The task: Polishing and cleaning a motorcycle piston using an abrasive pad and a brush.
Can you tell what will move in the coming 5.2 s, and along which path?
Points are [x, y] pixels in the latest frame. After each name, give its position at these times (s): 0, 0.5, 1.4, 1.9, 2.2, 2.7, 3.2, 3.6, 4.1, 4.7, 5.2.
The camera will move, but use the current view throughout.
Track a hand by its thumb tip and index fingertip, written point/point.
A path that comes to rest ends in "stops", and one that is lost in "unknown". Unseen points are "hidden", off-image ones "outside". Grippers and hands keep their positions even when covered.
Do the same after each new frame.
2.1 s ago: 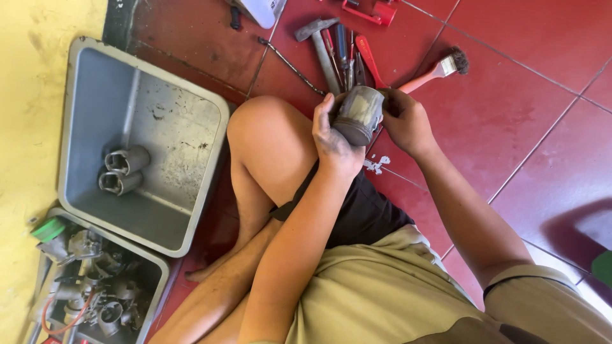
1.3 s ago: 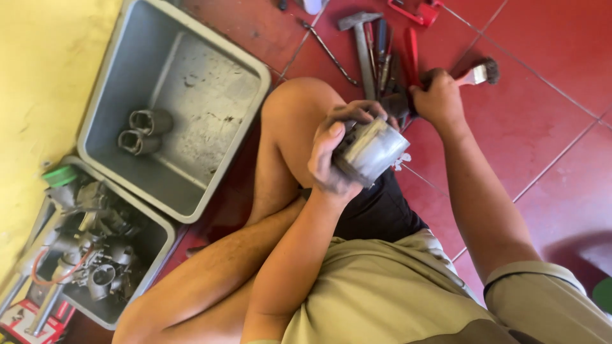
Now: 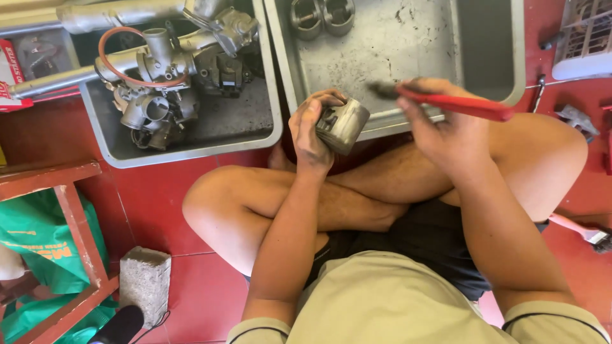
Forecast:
metal motorcycle piston: [342, 125] [336, 114] [345, 109] [344, 117] [348, 117] [345, 121] [353, 111] [339, 107] [350, 108] stops
red-handled paintbrush: [438, 99] [419, 127] [430, 111] [408, 149] [425, 136] [443, 82] [405, 95] [406, 101] [409, 135] [418, 132] [415, 128]
left hand: [316, 101]/[342, 105] [311, 91]/[341, 91] [330, 95]/[337, 87] [317, 95]/[345, 95] [315, 100]/[352, 96] [306, 99]/[349, 93] [333, 97]/[344, 67] [305, 85]/[343, 77] [323, 86]/[344, 77] [322, 86]/[346, 81] [328, 89]/[342, 81]
right hand: [399, 101]/[407, 89] [372, 143]/[380, 131] [394, 109]/[404, 106] [367, 161]/[374, 154] [372, 157]/[378, 143] [409, 93]/[412, 81] [385, 109]/[381, 106] [368, 126]/[374, 112] [368, 148]/[379, 143] [376, 142]/[389, 135] [377, 131]/[385, 124]

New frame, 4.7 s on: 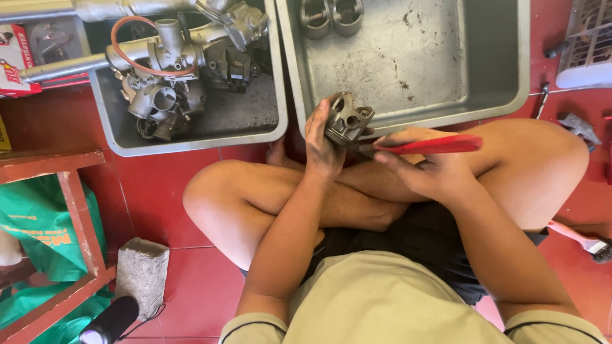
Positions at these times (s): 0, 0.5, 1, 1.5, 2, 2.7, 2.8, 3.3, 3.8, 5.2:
metal motorcycle piston: [348, 119] [348, 120] [348, 122] [349, 121] [354, 132] [353, 133] [350, 133] [351, 136] [359, 135] [349, 122]
red-handled paintbrush: [411, 148] [407, 146] [435, 135] [426, 138] [422, 130] [428, 123] [426, 127] [433, 109] [403, 106] [439, 127]
left hand: [322, 101]/[345, 96] [327, 103]/[341, 95] [336, 107]/[348, 95] [333, 103]/[346, 98] [316, 118]/[355, 111] [327, 128]/[340, 96] [325, 128]/[343, 98] [312, 122]/[344, 98] [317, 106]/[348, 92] [336, 99]/[345, 88]
right hand: [374, 154]/[387, 148] [375, 143]/[383, 137] [393, 133]/[403, 118] [392, 147]/[396, 141] [383, 133]/[391, 123] [392, 120]/[403, 112] [384, 135]/[394, 124] [397, 112]/[407, 105] [392, 114]/[388, 89] [401, 136]/[408, 126]

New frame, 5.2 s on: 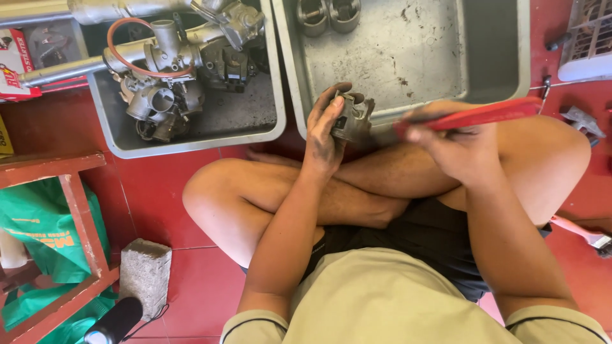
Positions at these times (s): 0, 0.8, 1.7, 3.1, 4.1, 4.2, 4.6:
metal motorcycle piston: [351, 118] [350, 124] [350, 120] [347, 129] [352, 132] stops
red-handled paintbrush: [442, 122] [436, 127] [441, 119] [442, 122] [375, 127] [379, 125] [382, 129]
left hand: [337, 95]/[347, 84] [339, 106]/[345, 93] [336, 106]/[342, 87] [311, 107]/[353, 100] [336, 135]/[347, 96] [338, 136]/[351, 97] [332, 134]/[347, 97]
right hand: [403, 132]/[410, 122] [403, 136]/[408, 126] [404, 117]/[414, 103] [408, 126]/[416, 120] [350, 143]/[363, 114] [356, 132]/[365, 119] [358, 137]/[369, 124]

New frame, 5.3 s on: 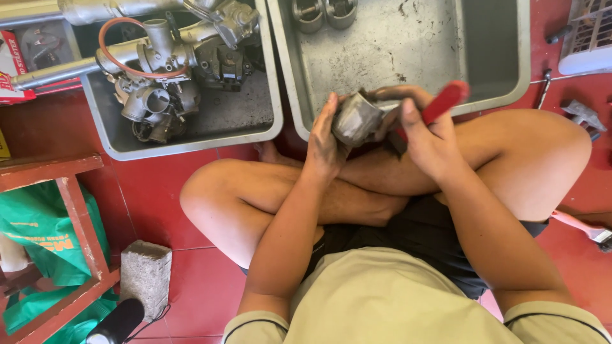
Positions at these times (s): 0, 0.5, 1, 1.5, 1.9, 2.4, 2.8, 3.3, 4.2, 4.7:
metal motorcycle piston: [357, 118] [351, 109] [341, 104] [338, 104] [339, 101] [327, 95] [326, 102] [292, 87] [353, 26] [350, 50]
red-handled paintbrush: [427, 117] [431, 125] [434, 143] [453, 110] [440, 121] [424, 103] [390, 109] [348, 65] [405, 16] [405, 16]
dark gray abrasive pad: hidden hidden hidden hidden hidden hidden hidden [508, 158] [508, 158] [379, 93]
left hand: [333, 91]/[359, 95] [339, 92]/[348, 93] [310, 90]/[345, 96] [298, 88]/[346, 97] [302, 88]/[345, 89] [295, 90]/[343, 92] [311, 102]/[343, 98] [292, 90]/[303, 80] [352, 33]/[362, 16] [345, 50]/[356, 44]
right hand: [404, 102]/[377, 95] [390, 141]/[399, 120] [390, 139]/[395, 132] [420, 102]/[418, 112] [406, 118]/[410, 108] [396, 111]/[401, 104] [380, 122]/[402, 99] [345, 62]/[357, 65] [413, 58]/[407, 53] [373, 103]/[380, 97]

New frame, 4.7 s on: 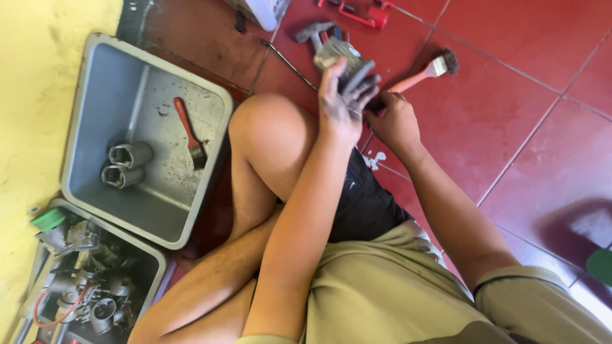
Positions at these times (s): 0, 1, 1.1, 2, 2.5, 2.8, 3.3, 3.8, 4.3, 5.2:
metal motorcycle piston: [343, 65] [324, 89] [326, 88] [331, 88] [334, 90] [332, 78] [331, 78] [331, 80] [333, 81] [336, 85]
dark gray abrasive pad: [375, 103] [376, 75] [373, 80] [381, 95] [383, 95] [392, 80] [382, 86] [384, 91] [385, 94] [386, 98]
left hand: [338, 67]/[350, 58] [304, 78]/[337, 87] [319, 71]/[344, 71] [334, 74]/[333, 75] [328, 78]/[339, 69] [339, 68]/[327, 53] [348, 72]/[318, 59] [354, 79]/[319, 61] [355, 83]/[322, 59] [354, 91]/[328, 59]
right hand: [368, 116]/[375, 109] [374, 78]/[368, 53] [374, 78]/[367, 64] [366, 83]/[372, 93] [372, 83]/[379, 93] [385, 66]/[395, 65] [370, 78]/[372, 63] [368, 81]/[377, 81] [369, 86]/[378, 84] [369, 90]/[379, 88]

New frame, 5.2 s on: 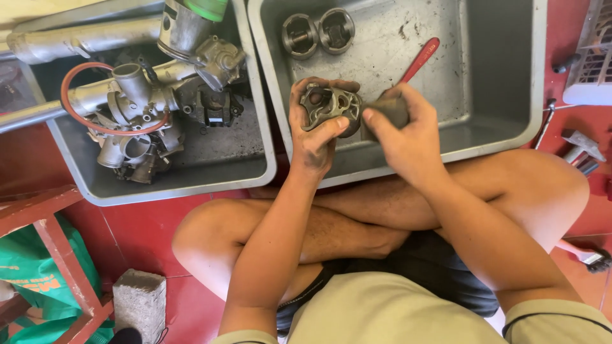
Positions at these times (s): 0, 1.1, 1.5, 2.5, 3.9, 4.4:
left hand: [351, 119]/[322, 81] [352, 103]/[325, 87] [348, 92]/[320, 87] [345, 117]/[329, 88] [339, 138]/[323, 86] [341, 144]/[331, 85]
right hand: [367, 113]/[377, 110] [368, 102]/[380, 105] [357, 110]/[369, 117] [361, 116]/[375, 124] [364, 105]/[377, 107] [369, 109]/[382, 108]

